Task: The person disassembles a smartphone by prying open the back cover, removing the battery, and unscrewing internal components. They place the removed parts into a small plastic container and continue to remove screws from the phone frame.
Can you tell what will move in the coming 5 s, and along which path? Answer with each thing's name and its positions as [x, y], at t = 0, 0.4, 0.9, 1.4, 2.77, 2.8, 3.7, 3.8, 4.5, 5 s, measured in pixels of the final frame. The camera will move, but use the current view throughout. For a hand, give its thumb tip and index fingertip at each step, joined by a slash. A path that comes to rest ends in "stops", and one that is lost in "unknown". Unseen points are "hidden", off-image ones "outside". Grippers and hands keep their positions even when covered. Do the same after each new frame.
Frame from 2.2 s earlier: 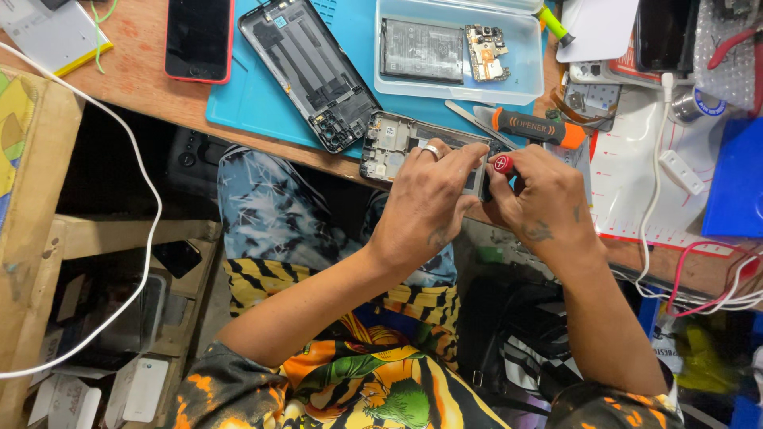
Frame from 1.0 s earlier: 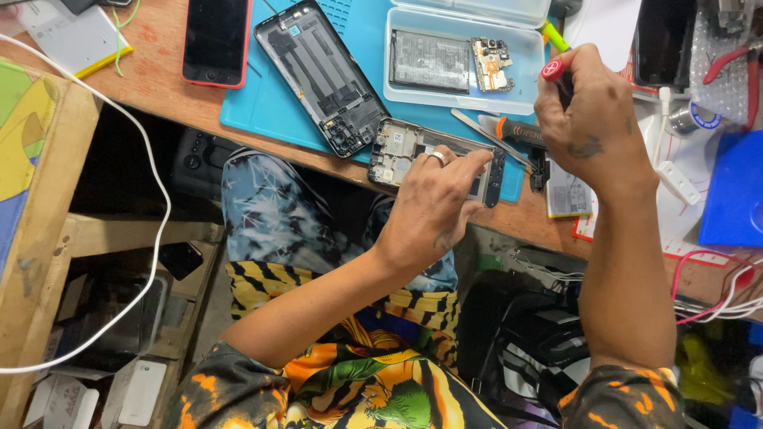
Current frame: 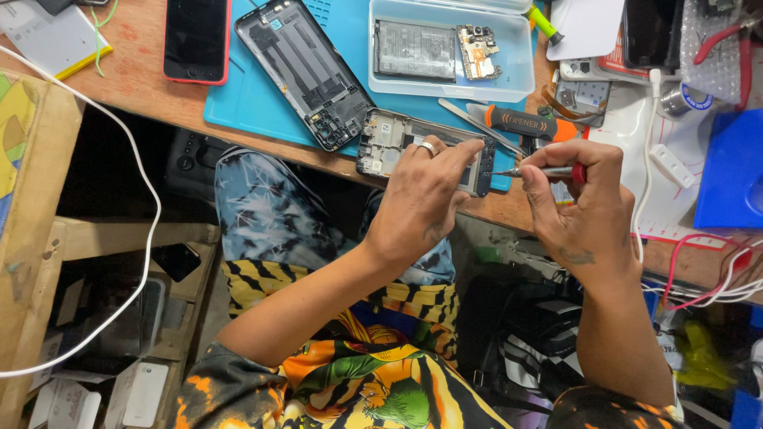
red-capped precision screwdriver: [546, 173] [546, 172] [544, 170] [538, 170] [536, 171] [535, 171] [505, 165] [504, 164] [489, 177] [503, 167]
left hand: [463, 194]/[479, 141] [460, 195]/[478, 142] [460, 196]/[476, 143] [447, 206]/[481, 163] [464, 200]/[483, 177] [463, 200]/[483, 177] [467, 200]/[478, 157] stops
right hand: [525, 170]/[564, 157] [528, 166]/[565, 153] [525, 161]/[562, 151] [505, 169]/[557, 144] [520, 183]/[555, 131] [516, 193]/[552, 135] [494, 174]/[505, 168] [492, 172]/[504, 166] [492, 186]/[502, 172] [506, 179]/[513, 161]

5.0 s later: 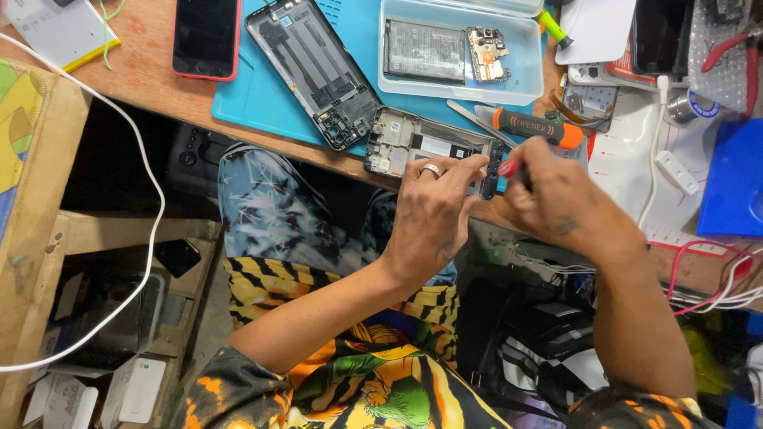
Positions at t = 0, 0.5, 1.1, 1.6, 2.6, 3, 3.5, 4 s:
red-capped precision screwdriver: [510, 170] [558, 70] [577, 181] [551, 194] [542, 194] [547, 193] [537, 195] [556, 175]
right hand: [513, 183]/[520, 165] [550, 73]/[551, 72] [553, 183]/[598, 163] [534, 190]/[574, 174] [521, 214]/[560, 172] [523, 200]/[570, 161] [517, 222]/[559, 158] [540, 179]/[556, 145]

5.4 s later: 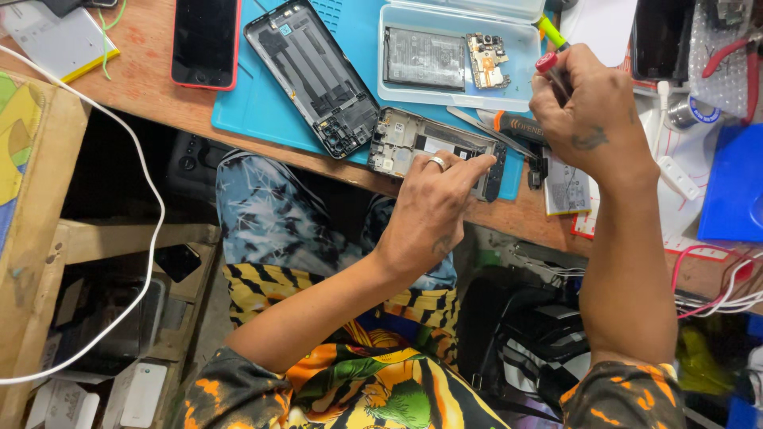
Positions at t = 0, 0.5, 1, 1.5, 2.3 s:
red-capped precision screwdriver: [553, 73] [639, 141] [547, 202] [545, 200] [527, 202]
right hand: [539, 80]/[551, 82] [596, 124]/[595, 134] [524, 195]/[562, 184] [523, 190]/[565, 181] [511, 226]/[544, 179]

